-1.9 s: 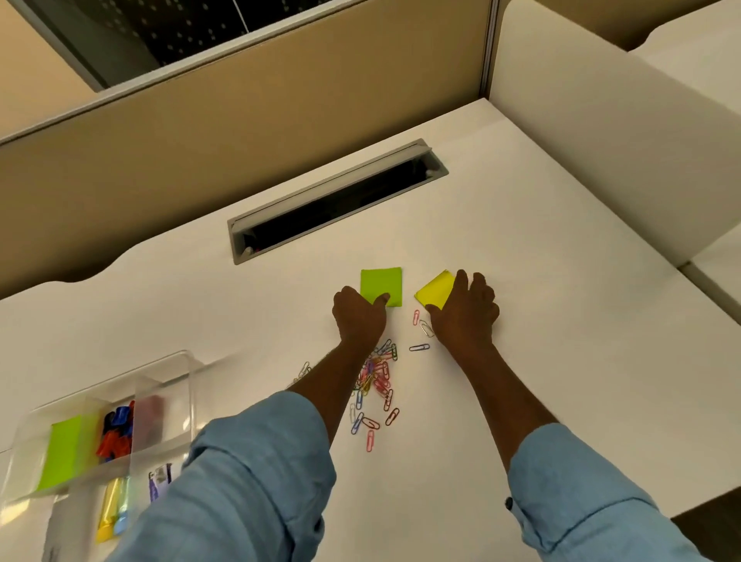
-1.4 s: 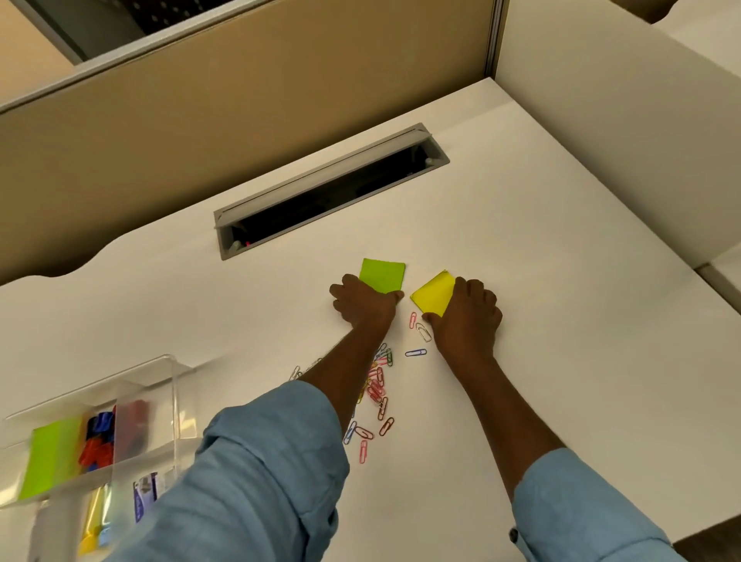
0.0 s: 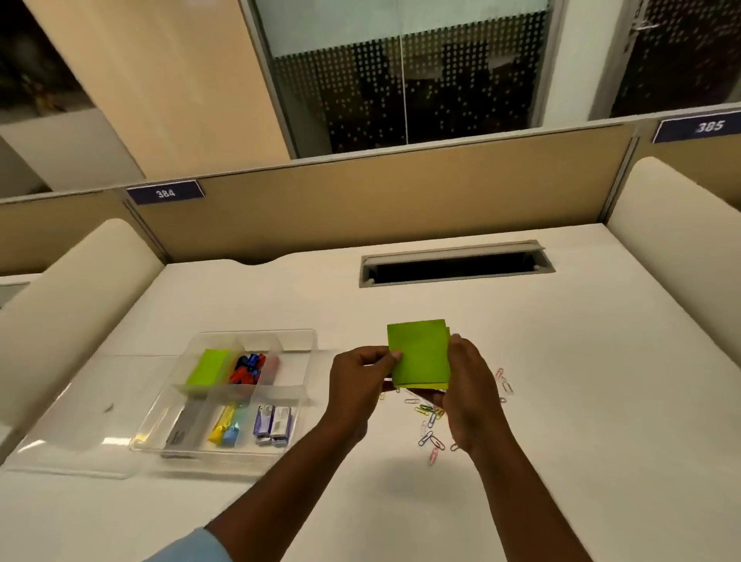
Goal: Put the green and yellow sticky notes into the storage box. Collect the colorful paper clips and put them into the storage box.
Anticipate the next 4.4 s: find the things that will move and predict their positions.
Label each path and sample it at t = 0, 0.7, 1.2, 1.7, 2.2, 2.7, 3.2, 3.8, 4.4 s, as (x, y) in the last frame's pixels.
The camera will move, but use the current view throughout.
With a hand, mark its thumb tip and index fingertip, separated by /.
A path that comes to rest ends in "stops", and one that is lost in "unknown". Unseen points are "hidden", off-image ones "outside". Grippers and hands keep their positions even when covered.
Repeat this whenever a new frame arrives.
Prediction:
green sticky note pad: (419, 352) (278, 370) (205, 366) (200, 358) (211, 365) stops
left hand: (397, 353)/(400, 352) (233, 369)/(241, 364) (166, 350)/(168, 347) (174, 357)/(178, 355) (169, 359)/(183, 355) (164, 362)/(174, 359) (164, 361)/(167, 357) (185, 362)/(191, 352) (309, 386)/(312, 358)
right hand: (449, 339)/(434, 338) (277, 377)/(281, 359) (216, 371)/(208, 369) (192, 361)/(190, 368) (203, 365)/(212, 365) (207, 361)/(214, 360) (197, 356)/(214, 358) (212, 370)/(218, 365) (363, 392)/(374, 378)

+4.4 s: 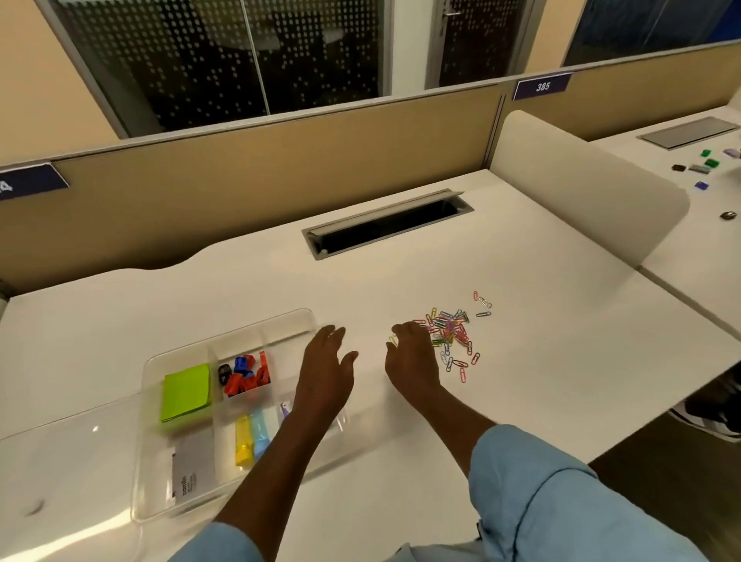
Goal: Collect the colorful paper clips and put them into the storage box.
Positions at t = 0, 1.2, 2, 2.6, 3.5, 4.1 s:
bunch of colorful paper clips: (449, 330) (452, 329) (458, 335) (453, 331) (318, 323) (290, 339)
left hand: (354, 353)/(341, 327) (453, 345)/(435, 323) (444, 344)/(437, 341) (414, 328)/(413, 332) (298, 324)/(305, 328) (280, 345)/(283, 347)
right hand: (392, 344)/(395, 329) (463, 324)/(453, 304) (470, 327)/(464, 329) (464, 314)/(460, 315) (320, 327)/(317, 323) (302, 340)/(293, 340)

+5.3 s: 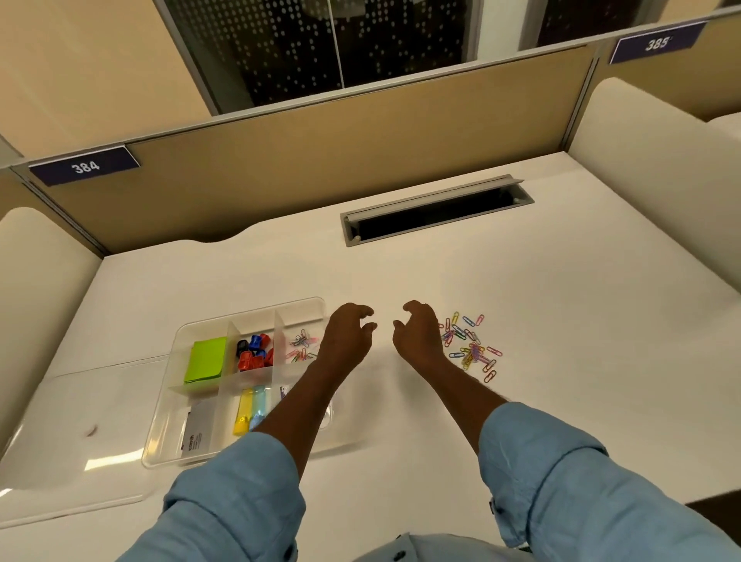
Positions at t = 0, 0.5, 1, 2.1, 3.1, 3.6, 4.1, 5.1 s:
bunch of colorful paper clips: (469, 345) (469, 345) (467, 346) (463, 350) (285, 314) (280, 324) (287, 338) (305, 345)
left hand: (377, 326)/(373, 311) (447, 386)/(438, 319) (445, 359)/(442, 338) (434, 351)/(434, 352) (294, 309)/(296, 317) (281, 323)/(282, 327) (287, 334)/(283, 324) (393, 349)/(390, 322)
right hand: (400, 324)/(410, 305) (453, 345)/(464, 304) (479, 348)/(465, 326) (486, 335)/(476, 330) (306, 311)/(302, 303) (306, 323)/(301, 320) (306, 324)/(301, 324) (431, 324)/(439, 306)

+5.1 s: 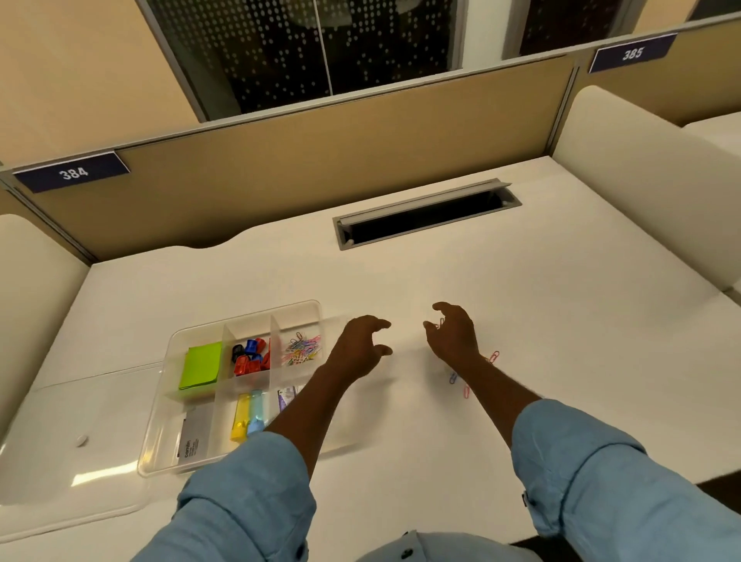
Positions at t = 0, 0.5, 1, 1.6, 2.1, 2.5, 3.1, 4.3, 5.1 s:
bunch of colorful paper clips: (302, 348) (302, 348) (462, 344) (454, 356) (453, 358) (478, 336) (368, 311) (295, 331) (299, 349)
left hand: (389, 350)/(386, 323) (445, 366)/(441, 321) (455, 362)/(455, 312) (443, 349)/(442, 335) (425, 353)/(429, 360) (414, 344)/(420, 344) (349, 312)/(352, 305) (280, 329)/(288, 321) (396, 354)/(387, 327)
right hand: (426, 324)/(434, 307) (457, 334)/(466, 305) (458, 351)/(464, 310) (475, 359)/(458, 336) (477, 355)/(469, 361) (481, 342)/(476, 337) (372, 319)/(378, 311) (305, 322)/(298, 323) (409, 327)/(409, 322)

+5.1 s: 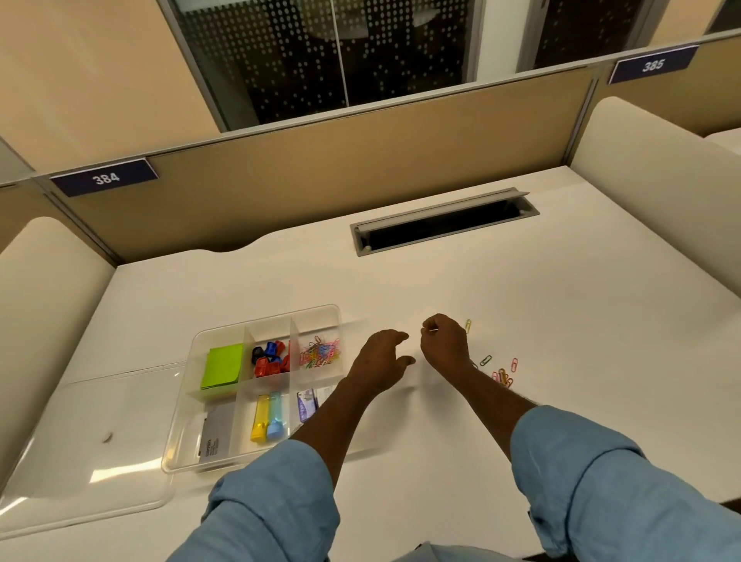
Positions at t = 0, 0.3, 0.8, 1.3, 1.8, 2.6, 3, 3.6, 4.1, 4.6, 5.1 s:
bunch of colorful paper clips: (318, 352) (318, 352) (481, 384) (482, 375) (480, 376) (511, 355) (431, 335) (326, 332) (319, 331) (320, 328) (319, 352)
left hand: (415, 360)/(406, 333) (464, 402)/(452, 345) (483, 389)/(476, 368) (465, 379)/(472, 369) (459, 376)/(468, 378) (445, 361)/(453, 360) (413, 341)/(420, 336) (318, 336)/(321, 333) (307, 337)/(317, 334) (307, 332)/(307, 319) (398, 342)/(395, 333)
right hand: (427, 333)/(427, 328) (475, 351)/(480, 331) (483, 385)/(488, 355) (505, 393)/(488, 360) (500, 384)/(485, 375) (506, 365)/(501, 353) (437, 336)/(440, 325) (326, 330)/(322, 320) (324, 331)/(314, 324) (326, 318)/(319, 314) (422, 319)/(417, 306)

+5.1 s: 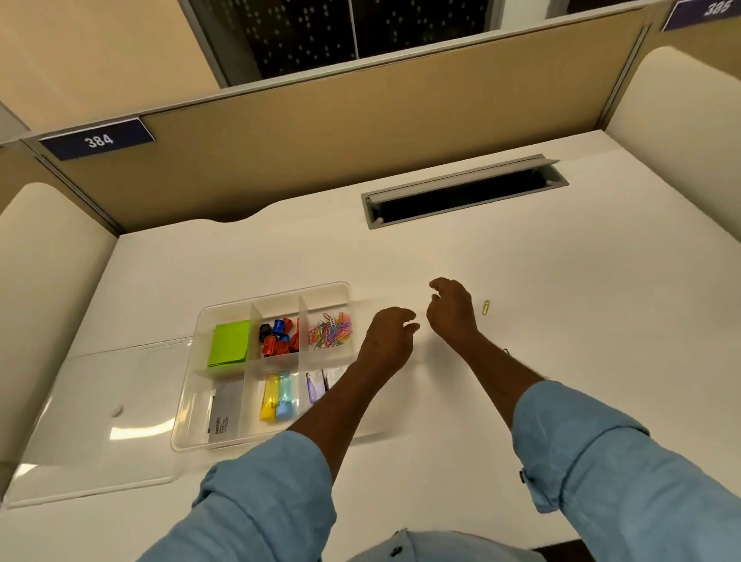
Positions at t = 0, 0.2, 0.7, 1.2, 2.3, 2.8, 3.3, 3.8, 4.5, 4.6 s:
bunch of colorful paper clips: (330, 331) (330, 331) (330, 331) (502, 359) (495, 362) (508, 361) (482, 354) (363, 317) (306, 336) (306, 336)
left hand: (414, 324)/(411, 314) (459, 353)/(456, 335) (506, 386)/(493, 356) (513, 376)/(509, 370) (501, 366)/(502, 359) (517, 362)/(525, 362) (482, 354)/(484, 358) (355, 317)/(361, 315) (213, 335)/(223, 331) (184, 339)/(194, 335)
right hand: (439, 300)/(434, 285) (471, 313)/(464, 292) (496, 339)/(481, 311) (519, 362)/(498, 340) (530, 368)/(520, 366) (518, 361)/(508, 357) (475, 351)/(468, 348) (367, 330)/(372, 324) (243, 334)/(247, 326) (203, 348)/(206, 344)

